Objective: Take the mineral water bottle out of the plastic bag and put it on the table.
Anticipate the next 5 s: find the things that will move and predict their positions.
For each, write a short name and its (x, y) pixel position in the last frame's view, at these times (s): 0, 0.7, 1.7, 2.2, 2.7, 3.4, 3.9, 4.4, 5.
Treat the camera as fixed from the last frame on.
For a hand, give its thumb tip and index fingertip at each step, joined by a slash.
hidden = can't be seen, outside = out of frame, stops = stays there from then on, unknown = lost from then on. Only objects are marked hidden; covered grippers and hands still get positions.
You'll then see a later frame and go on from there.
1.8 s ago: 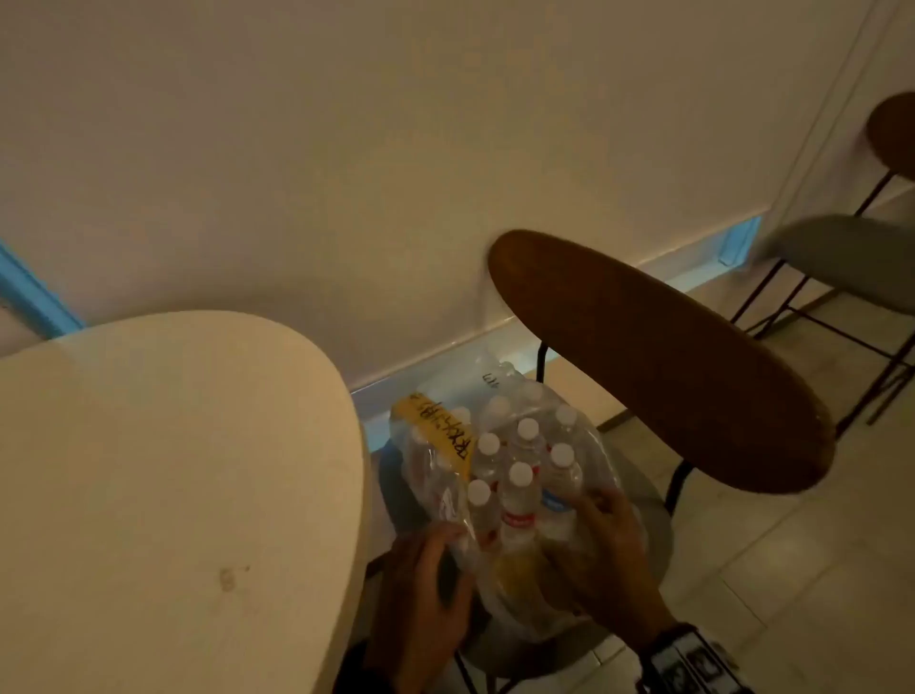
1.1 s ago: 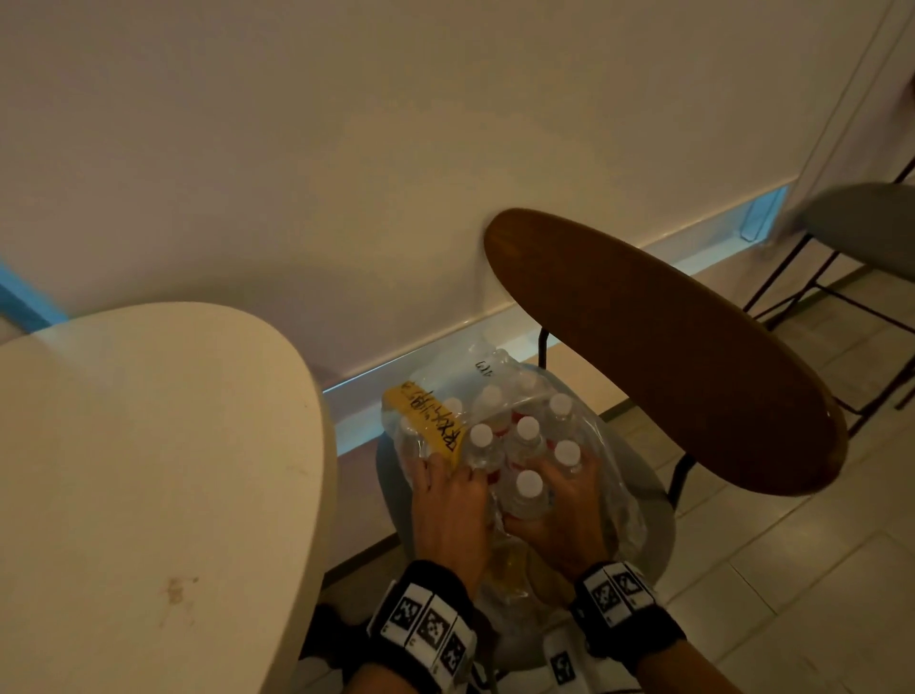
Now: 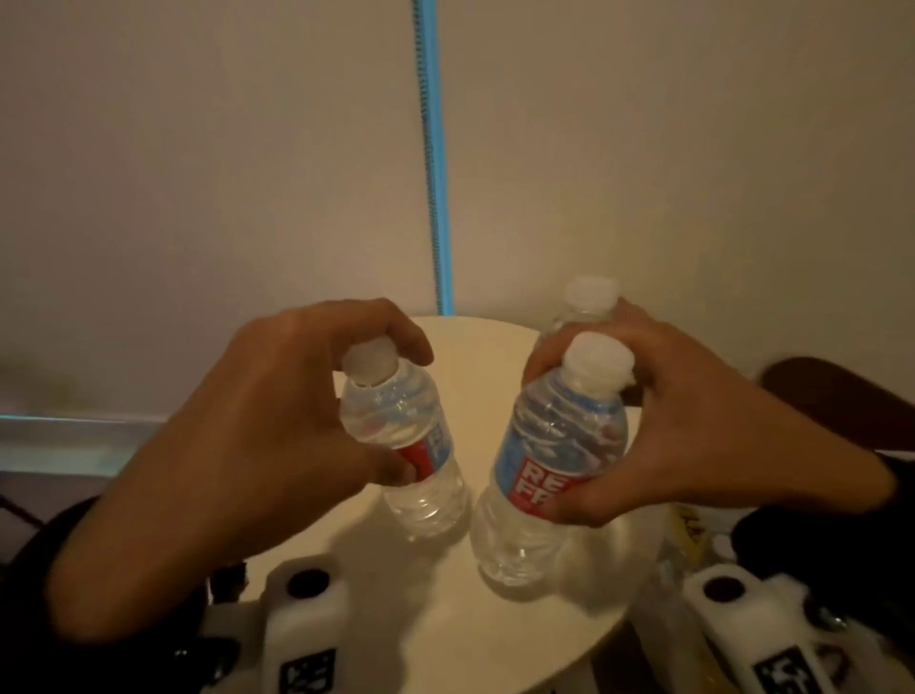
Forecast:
small water bottle with red and blue label: (406, 441) (187, 402) hidden hidden hidden hidden (198, 397) stops
small water bottle with red and blue label: (550, 465) (251, 431) (257, 404) stops
small water bottle with red and blue label: (575, 329) (280, 359) (300, 353) stops
small water bottle with red and blue label: (761, 576) (761, 576) (761, 576) (761, 576) (779, 589) (812, 613) (808, 465) (385, 451) (306, 447)
small water bottle with red and blue label: (819, 577) (819, 577) (819, 577) (819, 577) (817, 580) (887, 602) outside (454, 383) (356, 384)
left hand: (427, 491)/(435, 368) (193, 418)/(204, 318) unknown
right hand: (553, 524)/(530, 396) (230, 459)/(198, 367) (724, 465)/(721, 407) (803, 634)/(816, 600) (788, 599)/(816, 554) (835, 609)/(867, 570) outside (435, 374)/(432, 275) (343, 376)/(333, 290)

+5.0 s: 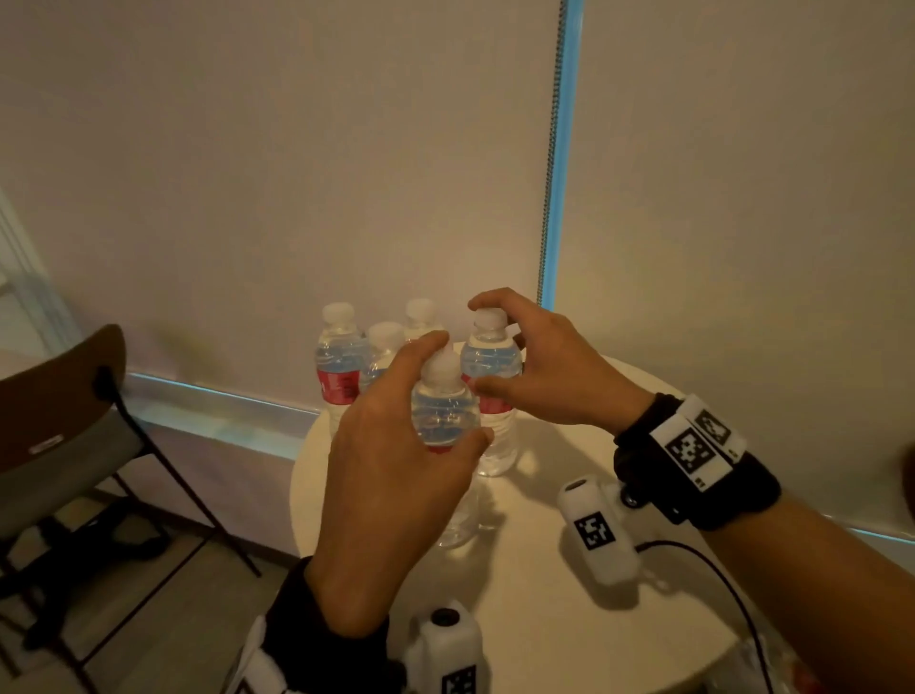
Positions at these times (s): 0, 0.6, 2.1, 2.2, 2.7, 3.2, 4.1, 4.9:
small water bottle with red and blue label: (492, 391) (520, 342) stops
small water bottle with red and blue label: hidden hidden hidden hidden hidden outside (575, 445) (536, 435)
small water bottle with red and blue label: hidden hidden (879, 670) (894, 691) outside outside (634, 401) (593, 372)
left hand: (493, 434)/(448, 337) (782, 627)/(766, 545) (801, 664)/(798, 641) (813, 674)/(825, 643) outside/(894, 642) outside (654, 444)/(647, 347) (636, 451)/(593, 322)
right hand: (467, 384)/(468, 309) (795, 450)/(804, 414) (811, 667)/(839, 664) outside/(863, 677) outside outside (604, 407)/(624, 340) (598, 407)/(614, 328)

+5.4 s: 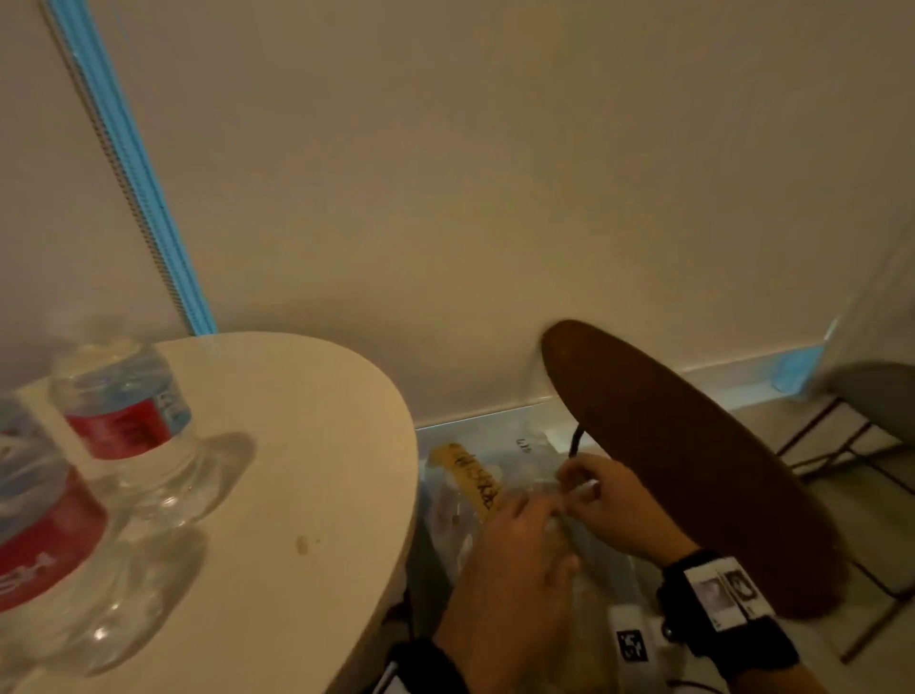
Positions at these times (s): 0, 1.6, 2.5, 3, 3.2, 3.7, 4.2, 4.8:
small water bottle with red and blue label: hidden (540, 541) (357, 409) (200, 450) (199, 448) (198, 500) stops
small water bottle with red and blue label: hidden (580, 537) (451, 339) (256, 372) (245, 362) (247, 383) stops
left hand: (574, 537)/(575, 491) (554, 542)/(558, 517) (414, 428)/(357, 280) (224, 464)/(141, 308) (237, 449)/(136, 300) (272, 451)/(136, 275) (581, 555)/(574, 545) (504, 517)/(477, 479)
right hand: (555, 501)/(556, 486) (554, 538)/(572, 507) (422, 351)/(447, 263) (195, 404)/(206, 319) (181, 399)/(188, 313) (188, 372)/(208, 275) (511, 461)/(520, 454) (495, 525)/(498, 500)

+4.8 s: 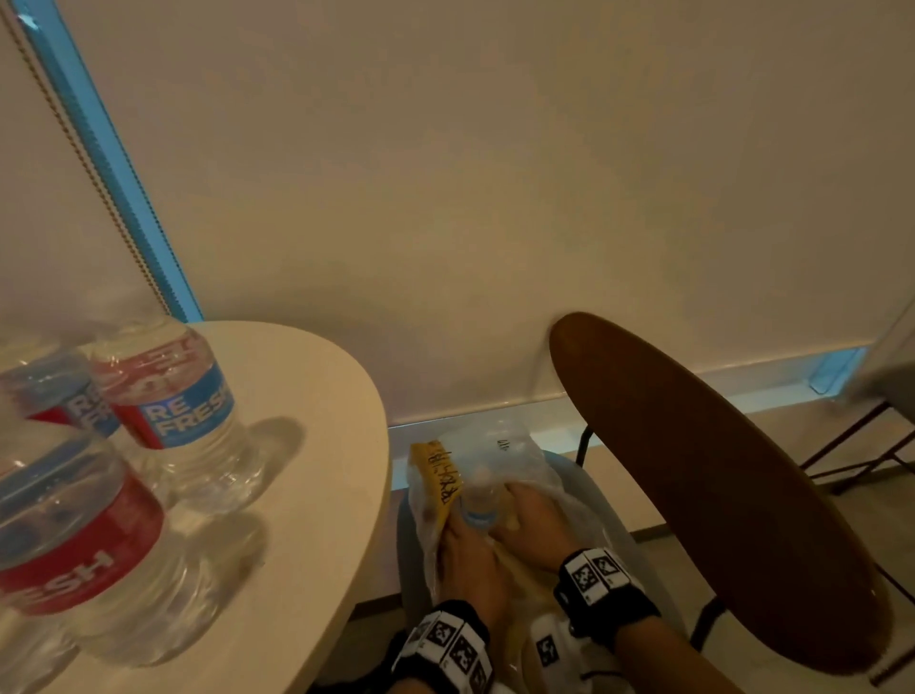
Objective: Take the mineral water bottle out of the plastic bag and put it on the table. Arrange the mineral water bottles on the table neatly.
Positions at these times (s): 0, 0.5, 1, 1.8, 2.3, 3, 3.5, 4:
small water bottle with red and blue label: hidden hidden hidden (533, 516) (260, 427) outside outside outside
small water bottle with red and blue label: (482, 501) (491, 514) (502, 531) (585, 556) (329, 420) outside outside outside

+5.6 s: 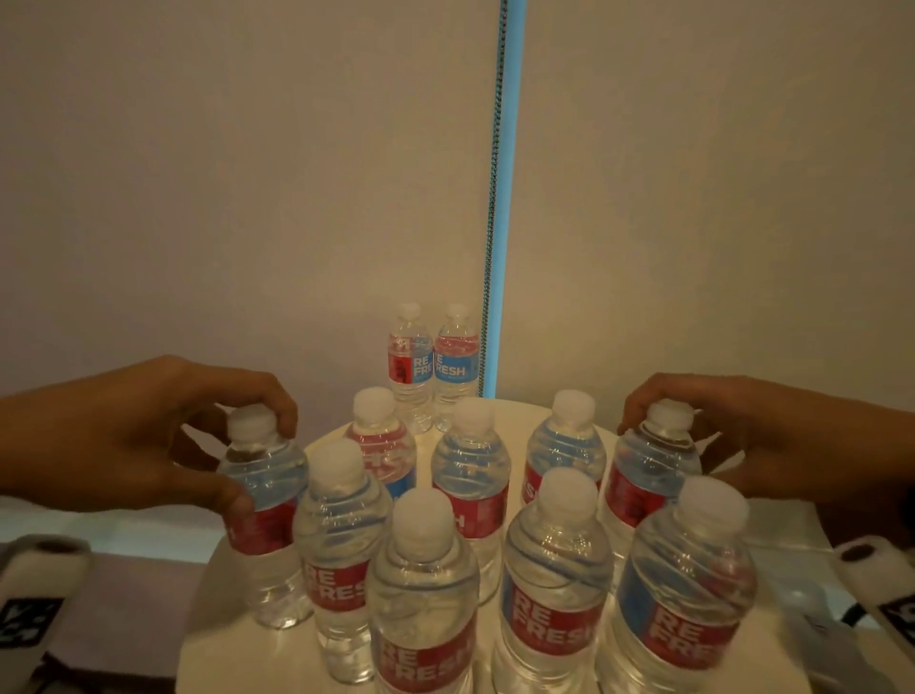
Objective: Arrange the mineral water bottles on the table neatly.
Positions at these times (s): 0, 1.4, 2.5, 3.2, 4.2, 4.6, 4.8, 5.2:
small water bottle with red and blue label: (266, 518) (505, 367) (517, 381) stops
small water bottle with red and blue label: (382, 458) (382, 458) (382, 458) (383, 448) (410, 384) (411, 380) (457, 364) (457, 364)
small water bottle with red and blue label: (566, 455) (566, 455) (566, 455) (563, 443) (459, 373) (461, 371) (474, 371) (474, 371)
small water bottle with red and blue label: (650, 479) (556, 364) (555, 380) stops
left hand: (253, 515)/(287, 432) (520, 349)/(511, 320) (469, 273)/(476, 262) (375, 424)/(400, 398) (425, 339)/(413, 325) (426, 339)/(412, 320) (408, 337)/(393, 306) (327, 447)/(355, 393)
right hand: (671, 502)/(621, 427) (551, 357)/(547, 319) (599, 328)/(578, 292) (576, 478)/(530, 407) (443, 384)/(446, 330) (448, 389)/(448, 320) (479, 374)/(473, 317) (681, 417)/(651, 392)

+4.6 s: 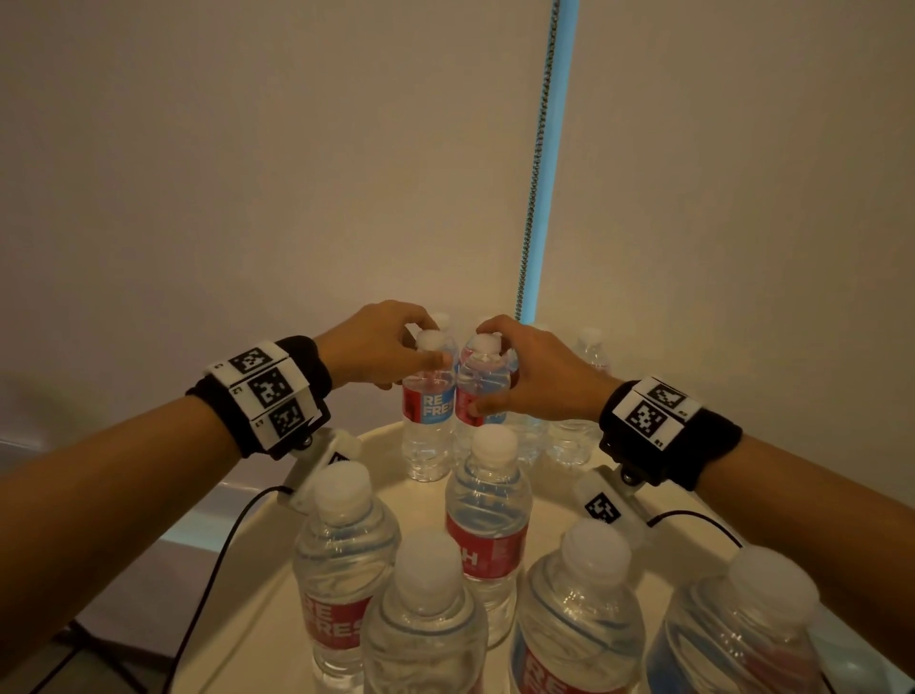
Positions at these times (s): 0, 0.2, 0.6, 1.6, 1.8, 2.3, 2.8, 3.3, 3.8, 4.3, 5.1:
small water bottle with red and blue label: (345, 580) (345, 580) (345, 580) (426, 425) (496, 397) (562, 421) (562, 414) stops
small water bottle with red and blue label: (427, 405) (476, 396) (476, 396) (476, 396) (476, 396) (476, 396) (476, 396) (476, 396) (476, 396) (476, 396) hidden
small water bottle with red and blue label: (488, 532) (488, 532) (488, 532) (488, 532) (488, 532) (488, 532) (488, 532) (488, 532) (489, 529) (443, 467) (421, 432)
small water bottle with red and blue label: (579, 615) (579, 615) (579, 615) (579, 615) (579, 615) (579, 615) (579, 615) (579, 615) (573, 648) (560, 565) (480, 435)
small water bottle with red and blue label: (743, 630) (743, 630) (743, 630) (685, 477) (655, 434) (620, 427) (610, 419) stops
left hand: (451, 354)/(439, 333) (432, 351)/(419, 317) (325, 482)/(365, 418) (428, 403)/(435, 342) (501, 380)/(510, 330) (572, 397)/(578, 358) (559, 392)/(568, 354) (557, 383)/(572, 338) (480, 523)/(533, 438) (460, 477)/(479, 381) (450, 419)/(441, 348)
right hand: (470, 408)/(476, 335) (504, 395)/(502, 333) (735, 473)/(701, 442) (672, 482)/(662, 377) (635, 426)/(634, 346) (589, 422)/(595, 354) (573, 413)/(591, 345) (590, 417)/(621, 343) outside/(574, 533) (545, 624)/(545, 451) (453, 438)/(470, 349)

